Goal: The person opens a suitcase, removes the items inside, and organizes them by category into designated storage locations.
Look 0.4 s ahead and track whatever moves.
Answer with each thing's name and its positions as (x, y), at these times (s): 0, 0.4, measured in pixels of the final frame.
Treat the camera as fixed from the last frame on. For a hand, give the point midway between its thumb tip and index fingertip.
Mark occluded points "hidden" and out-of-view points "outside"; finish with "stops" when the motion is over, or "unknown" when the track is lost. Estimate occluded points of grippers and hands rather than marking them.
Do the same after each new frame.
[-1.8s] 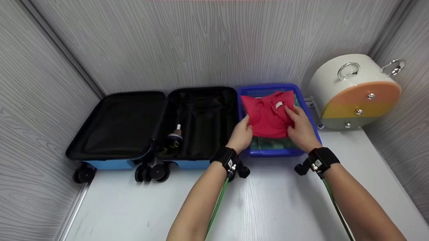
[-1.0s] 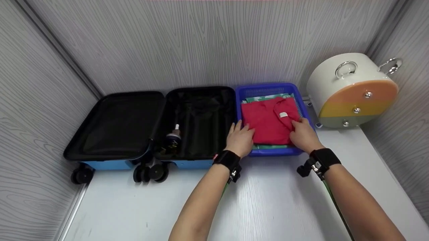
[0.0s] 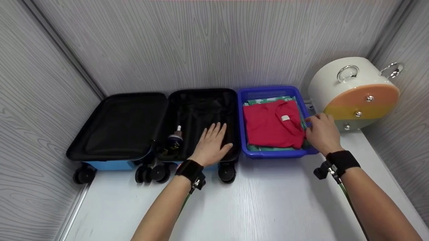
left hand: (226, 131) (217, 143)
right hand: (305, 121) (321, 102)

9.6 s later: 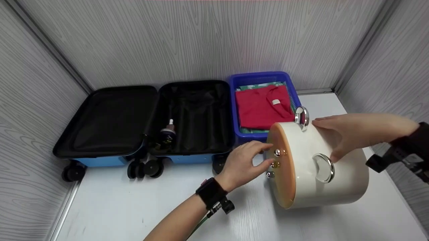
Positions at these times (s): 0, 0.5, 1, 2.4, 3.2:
orange organizer drawer: (284, 158) (285, 158) (284, 159) (268, 162) (267, 163)

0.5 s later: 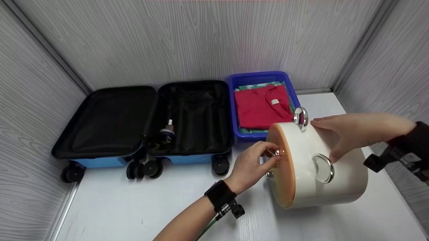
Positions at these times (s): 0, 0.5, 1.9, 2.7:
orange organizer drawer: (284, 158) (283, 158) (267, 162) (266, 162)
left hand: (277, 151) (274, 151) (240, 155) (181, 124)

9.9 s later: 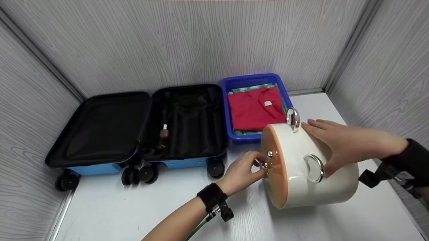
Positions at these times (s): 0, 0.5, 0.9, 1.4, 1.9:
yellow organizer drawer: (271, 169) (270, 169) (265, 169) (256, 170) (255, 170)
left hand: (263, 162) (263, 163) (252, 165) (235, 168) (232, 169)

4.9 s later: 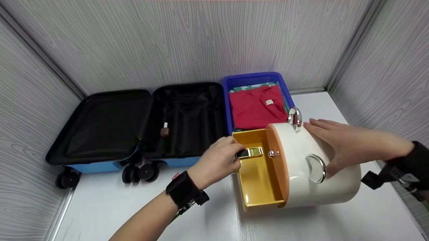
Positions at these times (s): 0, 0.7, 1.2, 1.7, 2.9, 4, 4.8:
yellow organizer drawer: (257, 169) (257, 169) (257, 169) (257, 169) (258, 169) (271, 169) (273, 169)

